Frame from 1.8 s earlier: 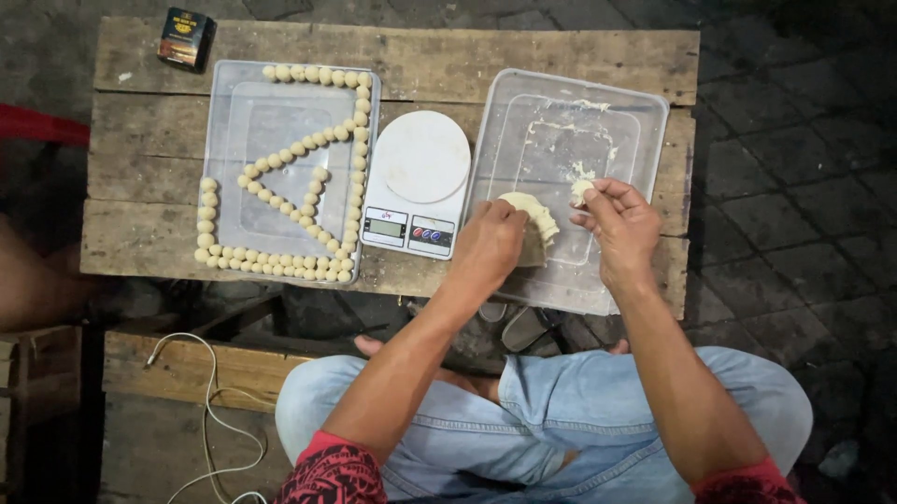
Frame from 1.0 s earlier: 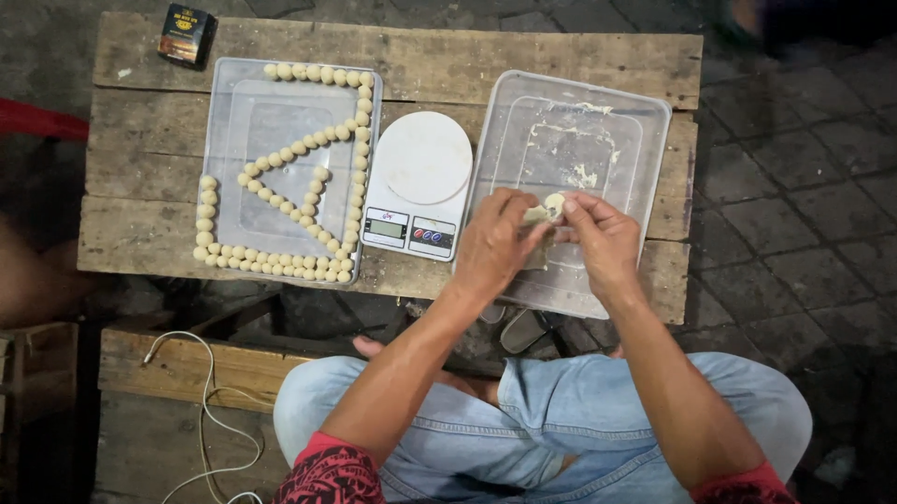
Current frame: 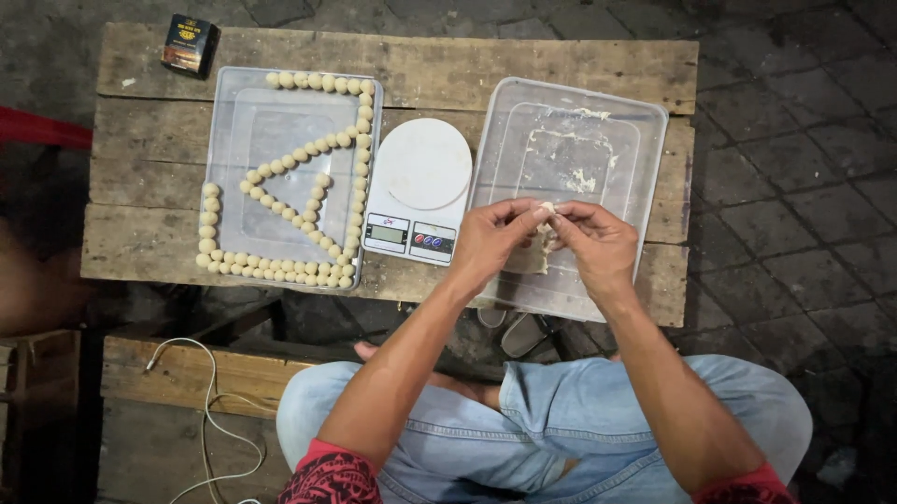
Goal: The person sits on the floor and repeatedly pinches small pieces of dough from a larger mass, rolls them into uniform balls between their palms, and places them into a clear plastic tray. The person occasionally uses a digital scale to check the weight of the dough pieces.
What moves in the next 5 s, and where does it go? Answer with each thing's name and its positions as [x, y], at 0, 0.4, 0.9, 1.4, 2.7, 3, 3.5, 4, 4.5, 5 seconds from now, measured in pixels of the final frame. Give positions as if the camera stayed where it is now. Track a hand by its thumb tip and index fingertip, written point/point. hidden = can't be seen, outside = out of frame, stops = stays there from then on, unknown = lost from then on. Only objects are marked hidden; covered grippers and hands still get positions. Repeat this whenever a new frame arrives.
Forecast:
small dough piece: [545, 210] [546, 210] [535, 214] [443, 165] hidden hidden hidden [417, 172] stops
left hand: [548, 210]/[543, 202] [545, 213]/[540, 204] [541, 211]/[534, 200] [447, 168]/[440, 162] [421, 176]/[422, 172] [418, 177]/[417, 167] [401, 176]/[397, 153] [416, 174]/[414, 167] [404, 172]/[405, 164] [409, 169]/[407, 155]
right hand: [553, 218]/[559, 205] [546, 224]/[557, 207] [548, 219]/[552, 206] [635, 233]/[656, 232] [546, 243]/[545, 237] [543, 240]/[543, 237] [542, 236]/[541, 233] [542, 237]/[541, 234] [546, 232]/[544, 230] [546, 231]/[546, 226]

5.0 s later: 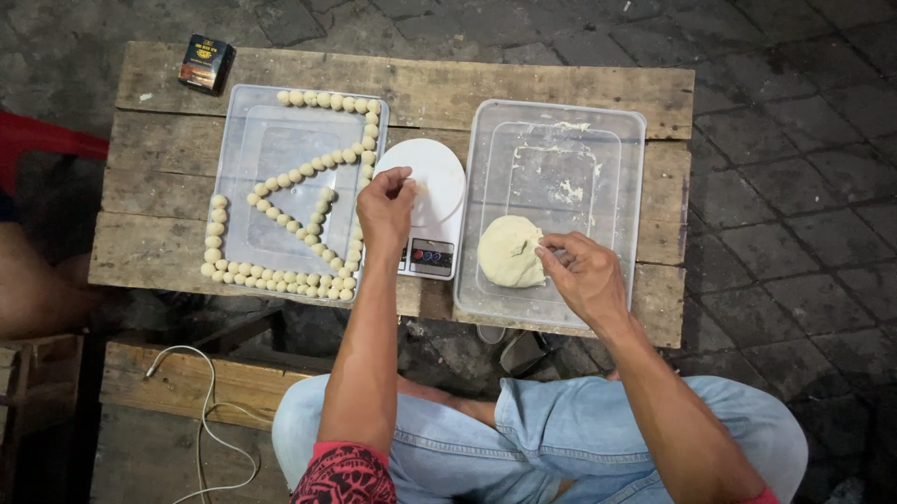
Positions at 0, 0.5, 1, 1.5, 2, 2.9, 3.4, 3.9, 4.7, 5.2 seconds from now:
small dough piece: [419, 189] [414, 191] [422, 186] [425, 195] [422, 191] [415, 191] [410, 194] [413, 191] [551, 233] [576, 223]
left hand: [410, 186]/[408, 172] [417, 200]/[408, 179] [420, 187]/[418, 169] [418, 198]/[405, 192] [415, 193]/[413, 186] [397, 192]/[403, 182] [402, 209]/[397, 187] [415, 202]/[401, 186] [547, 235]/[542, 221] [510, 226]/[510, 204]
right hand: [541, 249]/[541, 245] [541, 251]/[540, 247] [540, 251]/[540, 248] [540, 251]/[539, 247] [543, 251]/[541, 247] [542, 250]/[542, 246] [541, 250]/[542, 246] [547, 248]/[545, 238] [556, 238]/[559, 228] [569, 228]/[579, 217]

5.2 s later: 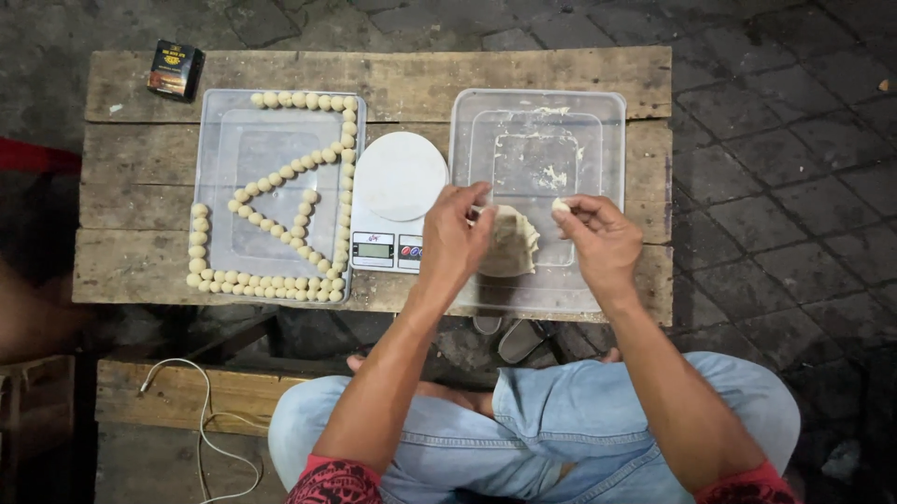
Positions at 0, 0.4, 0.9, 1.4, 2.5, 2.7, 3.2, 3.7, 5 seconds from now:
small dough piece: [561, 207] [568, 202] [568, 201] [543, 211] [540, 222] [536, 222] [537, 221] [545, 248] hidden
left hand: [495, 215]/[494, 193] [530, 237]/[524, 225] [519, 213]/[516, 219] [522, 229]/[530, 211] [529, 221]/[520, 208] [528, 218]/[529, 214] [536, 231]/[531, 207] [542, 248]/[542, 223] [563, 253]/[575, 262]
right hand: [554, 213]/[564, 202] [564, 207]/[584, 189] [565, 206]/[576, 192] [536, 227]/[548, 202] [541, 230]/[553, 212] [541, 230]/[551, 218] [543, 224]/[547, 214] [551, 238]/[548, 245] [552, 259]/[537, 198]

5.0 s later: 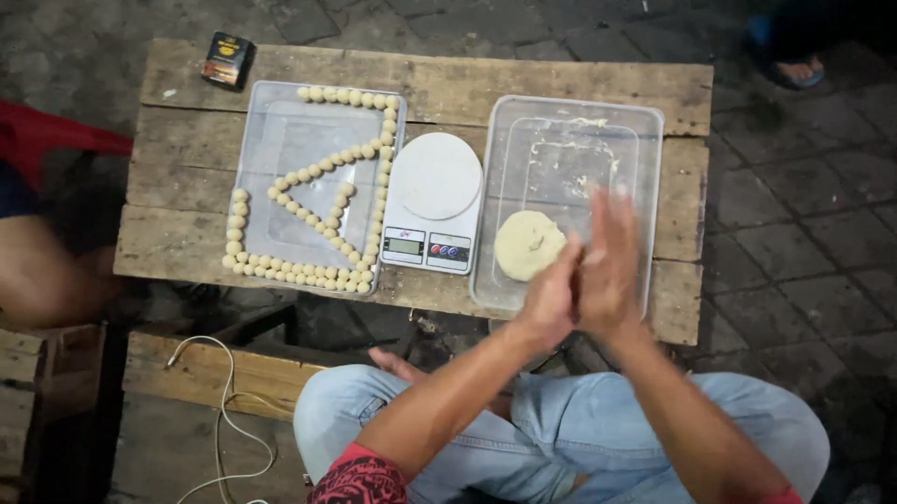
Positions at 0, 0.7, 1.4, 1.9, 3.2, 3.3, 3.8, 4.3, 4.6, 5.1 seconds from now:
left hand: [594, 260]/[604, 271] [553, 271]/[577, 219] [587, 261]/[596, 225] [564, 226]/[579, 236] [358, 183]/[343, 171] [353, 184]/[341, 170] [354, 186]/[337, 172] [352, 188]/[335, 170] [344, 177]/[334, 166] [490, 223]/[503, 202]
right hand: [591, 262]/[578, 202] [549, 250]/[571, 201] [557, 278]/[561, 214] [566, 257]/[583, 193] [572, 221]/[589, 180] [570, 221]/[588, 180] [569, 219]/[586, 180] [565, 217]/[584, 182] [575, 216]/[575, 206] [557, 242]/[569, 223]

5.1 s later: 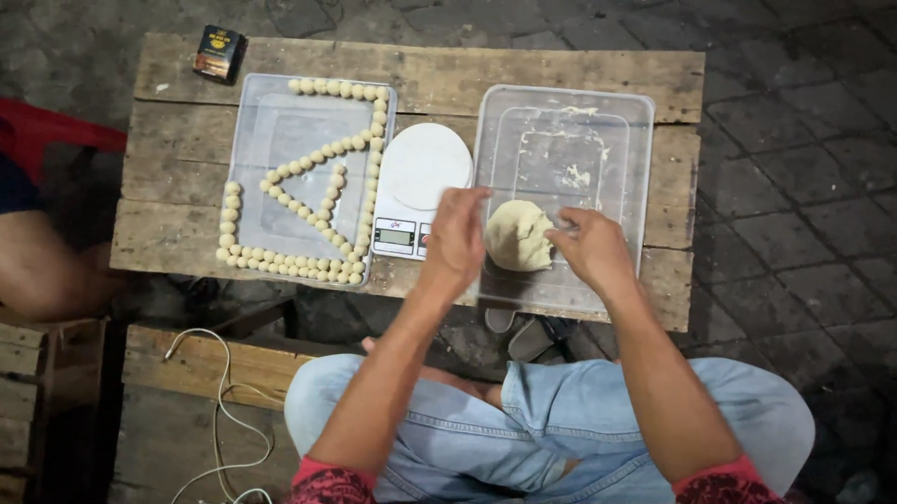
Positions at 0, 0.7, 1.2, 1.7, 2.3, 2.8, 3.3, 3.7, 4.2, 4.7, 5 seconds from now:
small dough piece: hidden [549, 232] [561, 237] [563, 215] [555, 219] [560, 223] [440, 172] [439, 171] [437, 170] [441, 170] [508, 183]
left hand: [479, 214]/[492, 193] [535, 259]/[539, 214] [549, 266]/[534, 209] [555, 228]/[551, 210] [551, 222]/[550, 203] [562, 226]/[554, 212] [451, 169]/[447, 162] [441, 176]/[431, 153] [417, 153]/[409, 158] [438, 179]/[428, 170] [503, 196]/[497, 186]
right hand: [548, 233]/[561, 214] [549, 235]/[553, 222] [569, 240]/[570, 226] [585, 244]/[581, 212] [576, 232]/[586, 203] [566, 231]/[593, 200] [580, 218]/[597, 199] [573, 224]/[578, 209] [570, 218]/[572, 209] [561, 223]/[564, 214] [556, 219]/[563, 199]

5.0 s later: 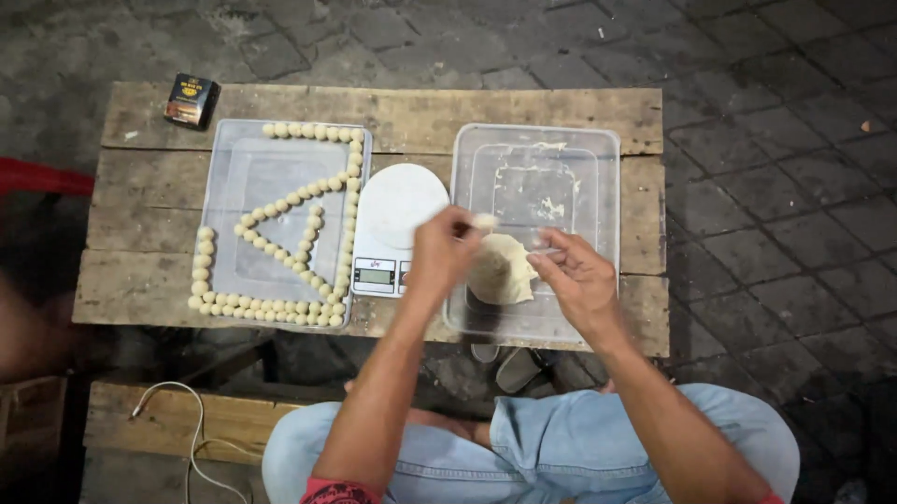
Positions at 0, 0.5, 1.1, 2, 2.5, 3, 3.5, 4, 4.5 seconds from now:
small dough piece: [484, 221] [538, 245] [540, 251] hidden hidden hidden hidden hidden [305, 189]
left hand: [479, 234]/[473, 224] [538, 255]/[533, 235] [530, 244]/[534, 252] [524, 240]/[539, 230] [526, 343]/[522, 275] [572, 312]/[560, 270] [544, 324]/[541, 261] [551, 278]/[558, 265] [329, 184]/[324, 176]
right hand: [532, 256]/[538, 235] [545, 250]/[546, 240] [542, 256]/[551, 239] [523, 266]/[530, 245] [553, 280]/[566, 222] [547, 291]/[563, 226] [541, 287]/[558, 226] [557, 262]/[574, 209] [564, 247]/[578, 204]

